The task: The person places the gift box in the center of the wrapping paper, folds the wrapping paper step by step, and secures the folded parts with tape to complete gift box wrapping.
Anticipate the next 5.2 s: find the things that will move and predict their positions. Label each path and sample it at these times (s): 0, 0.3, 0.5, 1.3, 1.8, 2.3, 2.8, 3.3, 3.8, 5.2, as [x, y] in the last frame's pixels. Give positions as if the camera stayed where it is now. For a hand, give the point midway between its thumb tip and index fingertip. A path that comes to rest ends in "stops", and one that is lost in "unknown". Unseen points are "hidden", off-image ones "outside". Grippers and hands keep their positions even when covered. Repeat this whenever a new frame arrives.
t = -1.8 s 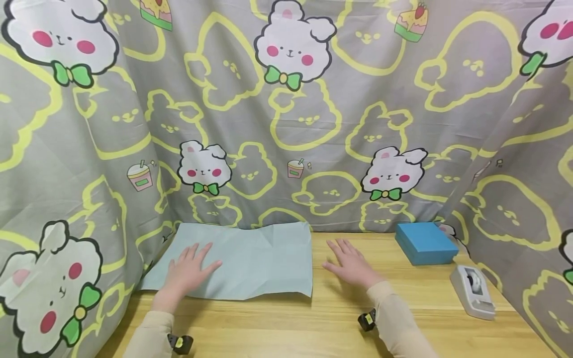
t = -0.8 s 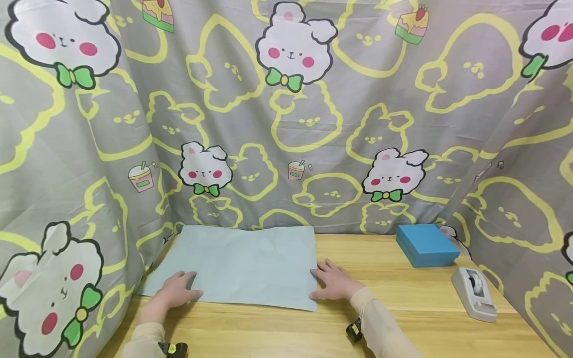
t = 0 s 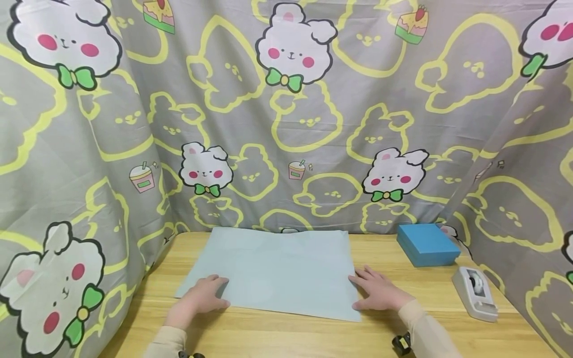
light blue wrapping paper: [275, 271] [292, 272] [300, 275] [314, 279] stops
left hand: [227, 295] [241, 300] [250, 306] [251, 298] [235, 295] [237, 297] [257, 255] [315, 230] [365, 226] [410, 251]
right hand: [352, 294] [371, 297] [383, 298] [401, 299] [402, 305] [406, 304] [421, 267] [441, 232] [444, 233] [439, 249]

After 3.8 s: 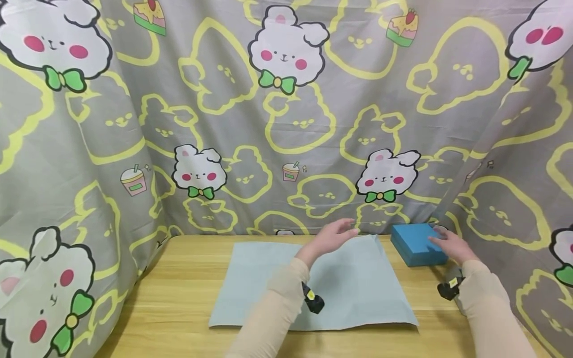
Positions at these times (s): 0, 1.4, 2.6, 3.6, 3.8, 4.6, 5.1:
blue gift box: [419, 244] [414, 248] [404, 225] [332, 244] [325, 250] [312, 267] [311, 272]
left hand: [358, 226] [403, 251] [383, 234] [307, 255] [299, 261] [286, 276] [284, 278]
right hand: [437, 233] [432, 249] [425, 229] [349, 252] [341, 257] [330, 274] [328, 278]

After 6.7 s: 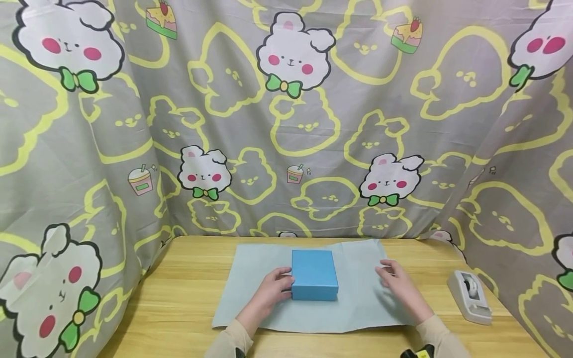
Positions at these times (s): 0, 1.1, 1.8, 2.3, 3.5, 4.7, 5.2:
light blue wrapping paper: [312, 285] [314, 283] [297, 285] [290, 285] stops
left hand: [293, 276] [293, 277] [293, 277] [291, 270] [303, 253] [292, 265] [294, 268]
right hand: [380, 267] [397, 275] [348, 254] [317, 264] [335, 262] [333, 269] [333, 278]

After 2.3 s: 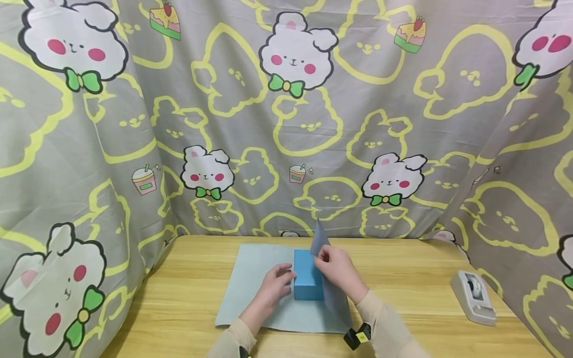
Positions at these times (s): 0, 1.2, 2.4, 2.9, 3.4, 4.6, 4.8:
left hand: [293, 270] [305, 252] [295, 265] [296, 267] stops
right hand: [320, 263] [337, 262] [336, 269] [336, 278] [339, 307] [337, 277] [335, 266]

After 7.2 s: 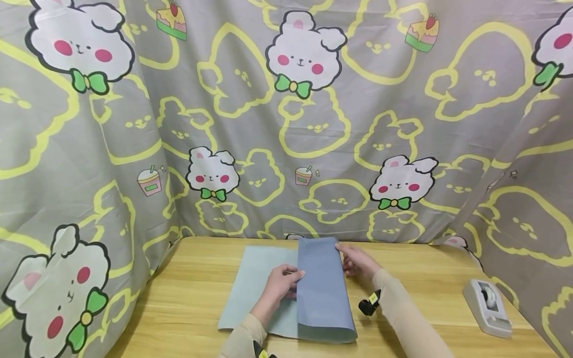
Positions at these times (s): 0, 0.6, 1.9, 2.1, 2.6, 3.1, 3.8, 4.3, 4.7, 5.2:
light blue wrapping paper: [297, 289] [297, 290] [297, 289] [297, 289] [297, 288] [294, 288] [293, 287] [295, 286] [300, 283] [313, 282]
left hand: [302, 275] [303, 275] [302, 273] [302, 273] [300, 274] [254, 246] [236, 266] [242, 269] [253, 255] [283, 241]
right hand: [340, 254] [337, 250] [345, 292] [345, 287] stops

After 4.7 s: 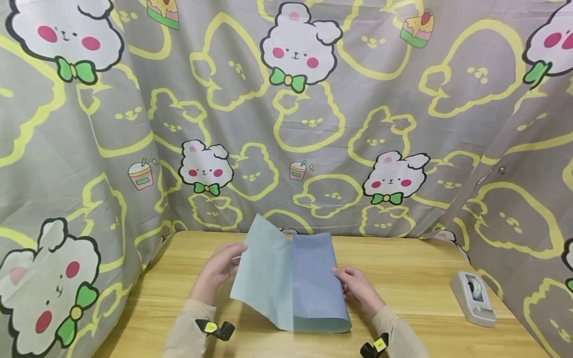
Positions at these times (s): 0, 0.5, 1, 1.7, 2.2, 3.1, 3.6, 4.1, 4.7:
light blue wrapping paper: [294, 277] [307, 277] [316, 279] stops
left hand: [247, 250] [277, 236] [309, 239] [328, 251] [329, 254] [316, 247] [295, 258] stops
right hand: [337, 277] [338, 277] [337, 277] [337, 275] [336, 268] [335, 272] [337, 273] [337, 271] [338, 262]

